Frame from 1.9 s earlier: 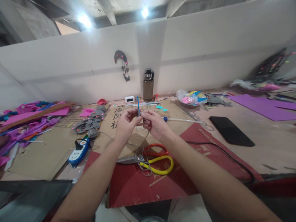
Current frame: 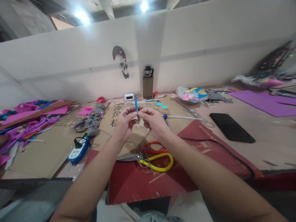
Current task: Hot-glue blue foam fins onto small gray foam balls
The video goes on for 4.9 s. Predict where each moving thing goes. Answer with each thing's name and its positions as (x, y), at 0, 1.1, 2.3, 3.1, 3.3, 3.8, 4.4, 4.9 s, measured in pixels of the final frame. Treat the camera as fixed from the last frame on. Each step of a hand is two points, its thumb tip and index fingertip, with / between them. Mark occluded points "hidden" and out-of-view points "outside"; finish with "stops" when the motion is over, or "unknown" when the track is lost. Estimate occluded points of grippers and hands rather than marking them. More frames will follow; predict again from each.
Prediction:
blue and gray foam crescent: (136, 107) (137, 110) (137, 109) (141, 109) stops

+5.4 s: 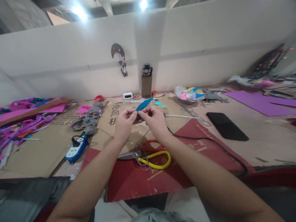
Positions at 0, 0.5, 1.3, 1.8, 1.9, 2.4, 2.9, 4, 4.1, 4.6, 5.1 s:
blue hot glue gun: (165, 115) (165, 115) (165, 115) (155, 117) (157, 116) (151, 103) (144, 110) (145, 108) (145, 108) (153, 115) (162, 117)
blue and gray foam crescent: (143, 107) (139, 107) (128, 104) (124, 103) (124, 103) (122, 105) (125, 106) (123, 105) (123, 105) (125, 104) (135, 107)
gray string: (141, 139) (141, 140) (139, 139) (129, 142) (129, 141) (124, 140) (127, 139) (127, 140) (127, 140) (127, 141) (135, 137)
left hand: (138, 111)/(136, 113) (133, 110)/(131, 111) (124, 106)/(122, 108) (120, 105)/(118, 107) (121, 106)/(118, 108) (120, 107)/(117, 110) (123, 108)/(121, 110) (121, 107)/(119, 110) (121, 107)/(119, 109) (121, 106)/(119, 107) (131, 110)/(129, 110)
right hand: (140, 111)/(142, 114) (143, 110)/(144, 112) (137, 118)/(137, 122) (155, 121)/(158, 120) (155, 121)/(159, 120) (148, 111)/(148, 105) (140, 118)/(140, 116) (143, 116)/(142, 112) (143, 115)/(143, 111) (155, 115)/(158, 115) (135, 117)/(137, 114)

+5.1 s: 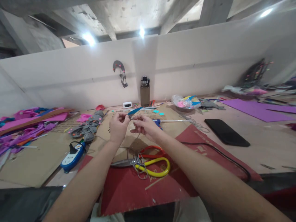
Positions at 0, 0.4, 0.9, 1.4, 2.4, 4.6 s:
blue hot glue gun: (158, 123) (158, 123) (158, 123) (158, 123) (158, 123) (154, 118)
blue and gray foam crescent: (133, 113) (135, 114) (136, 113) (135, 114) (131, 122) (122, 112)
gray string: (133, 142) (143, 142) (145, 142) (145, 144) (144, 145) (132, 145)
left hand: (129, 116)/(127, 116) (131, 115)/(128, 117) (132, 116)/(130, 117) (131, 116)/(132, 115) (136, 123)/(133, 123) (123, 112)/(122, 114)
right hand: (133, 121)/(135, 119) (141, 115)/(141, 116) (142, 114)/(142, 116) (139, 116)/(142, 118) (132, 123)/(133, 119) (151, 122)/(152, 122)

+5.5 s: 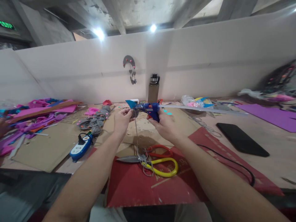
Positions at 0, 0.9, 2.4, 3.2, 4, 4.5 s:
blue hot glue gun: (152, 109) (153, 109) hidden (168, 121) hidden hidden
blue and gray foam crescent: (133, 107) (132, 107) (129, 106) (142, 109) (142, 111) (143, 111)
gray string: (137, 142) (138, 143) (136, 143) (147, 143) (152, 142) (153, 143)
left hand: (135, 109)/(134, 111) (133, 108)/(133, 110) (129, 106)/(128, 108) (141, 112)/(141, 111) stops

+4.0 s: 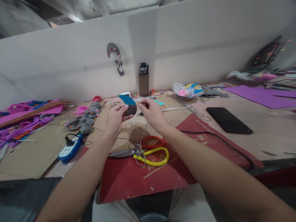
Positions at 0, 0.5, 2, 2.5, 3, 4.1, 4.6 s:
blue and gray foam crescent: (129, 105) (131, 105) (133, 105) (132, 105) (131, 104) (131, 105) (140, 102)
right hand: (140, 104)/(140, 106) (140, 105)/(139, 106) (138, 103)/(143, 107) (137, 105)/(139, 107) (137, 106)/(139, 107) (136, 107)/(140, 110) (143, 103)/(150, 107)

